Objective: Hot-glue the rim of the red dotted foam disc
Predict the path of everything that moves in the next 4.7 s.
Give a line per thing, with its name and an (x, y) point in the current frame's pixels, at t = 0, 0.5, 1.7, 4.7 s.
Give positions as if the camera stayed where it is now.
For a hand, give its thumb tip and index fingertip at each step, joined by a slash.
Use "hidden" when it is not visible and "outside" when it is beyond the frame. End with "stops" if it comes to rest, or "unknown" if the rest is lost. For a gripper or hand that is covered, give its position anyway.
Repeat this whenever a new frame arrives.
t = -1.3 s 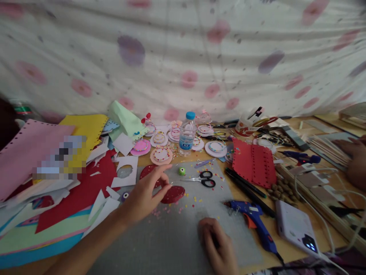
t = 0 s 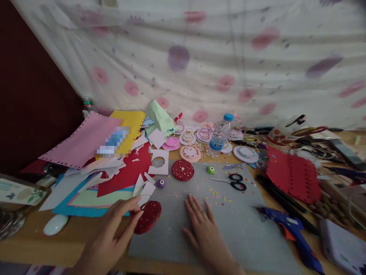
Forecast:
red dotted foam disc: (148, 217) (189, 219) stops
left hand: (137, 213)/(141, 200) (197, 244)/(198, 226) (114, 159)/(108, 144) (108, 154)/(107, 142)
right hand: (186, 227)/(184, 201) (201, 222)/(196, 202) (204, 223)/(197, 203) unknown

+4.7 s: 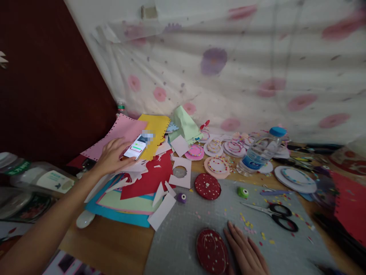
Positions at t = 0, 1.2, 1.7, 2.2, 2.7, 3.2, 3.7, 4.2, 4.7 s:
red dotted foam disc: (213, 251) (213, 243) (220, 261) (218, 273) outside outside outside outside outside
left hand: (134, 157)/(134, 144) (217, 264)/(221, 221) outside/(229, 236) outside/(229, 247) outside/(244, 265) outside/(249, 265) outside/(240, 251) outside/(226, 238) outside/(238, 265)

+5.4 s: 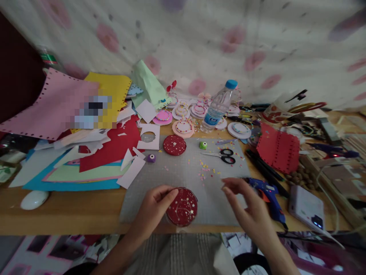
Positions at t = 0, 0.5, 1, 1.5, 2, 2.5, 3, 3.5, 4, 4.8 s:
red dotted foam disc: (182, 206) (178, 194) (178, 193) (192, 192) (199, 189) stops
blue hot glue gun: (265, 192) (265, 188) (267, 190) (272, 185) (227, 174) (222, 175) (223, 176) stops
left hand: (178, 189)/(181, 195) (176, 190)/(174, 178) (170, 212)/(174, 194) (187, 204)/(191, 190) (190, 201)/(198, 187) (190, 202)/(196, 187) stops
right hand: (227, 190)/(225, 185) (261, 195)/(273, 198) (259, 197)/(271, 203) (257, 195)/(270, 196) (226, 184)/(232, 181) (222, 184)/(227, 179) (223, 184)/(227, 179) (224, 184)/(227, 180) stops

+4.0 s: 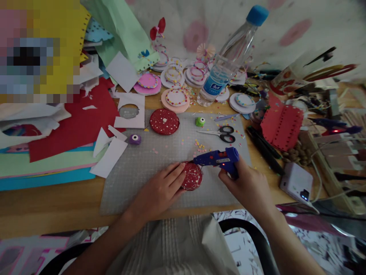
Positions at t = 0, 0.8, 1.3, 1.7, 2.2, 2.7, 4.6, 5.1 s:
red dotted foam disc: (191, 176) (191, 176) (191, 176) (191, 176) (182, 171) stops
blue hot glue gun: (221, 159) (223, 159) (225, 160) (226, 160) (234, 151) (265, 171) (203, 136) hidden
left hand: (184, 189)/(186, 174) (185, 189)/(187, 174) (185, 189)/(187, 174) (185, 189)/(188, 174) (173, 185)/(180, 168) (240, 214)/(237, 185) (208, 181)/(209, 160) (214, 252)/(224, 229)

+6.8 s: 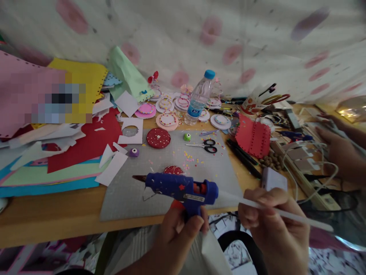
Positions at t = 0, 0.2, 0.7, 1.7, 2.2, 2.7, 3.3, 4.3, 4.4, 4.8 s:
red dotted foam disc: (173, 172) (173, 172) (173, 172) (173, 172) (173, 172) (173, 172) (173, 172) (169, 178) stops
blue hot glue gun: (188, 192) (184, 185) (174, 185) (188, 191) (207, 187) (200, 176) (208, 181) (202, 156) (200, 155) (194, 161)
long translucent glue stick: (274, 211) (270, 206) (243, 190) (265, 203) (260, 192) (255, 184) (267, 196) (241, 139) (239, 138) (231, 139)
left hand: (198, 217)/(204, 216) (192, 207)/(201, 203) (182, 204)/(192, 201) (197, 211)/(206, 208) (212, 206)/(222, 206) (204, 191)/(216, 193) (212, 197)/(220, 203) (171, 199)/(169, 176) (169, 198)/(168, 178) (168, 197)/(168, 178)
right hand: (265, 206)/(260, 205) (251, 203)/(249, 199) (223, 188)/(221, 186) (239, 199)/(235, 196) unknown

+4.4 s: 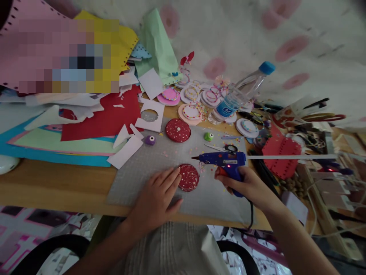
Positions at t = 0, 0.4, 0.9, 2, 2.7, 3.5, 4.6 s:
blue hot glue gun: (226, 162) (216, 165) (213, 160) (213, 161) (212, 161) (215, 160) (218, 159)
long translucent glue stick: (290, 157) (276, 155) (267, 140) (266, 139) (265, 139) (270, 138) (274, 139)
right hand: (214, 177)/(218, 177) (208, 178)/(215, 181) (207, 170)/(215, 173) (209, 170)/(214, 173) (208, 171)/(215, 173) (212, 170)/(218, 173) (213, 170)/(219, 174)

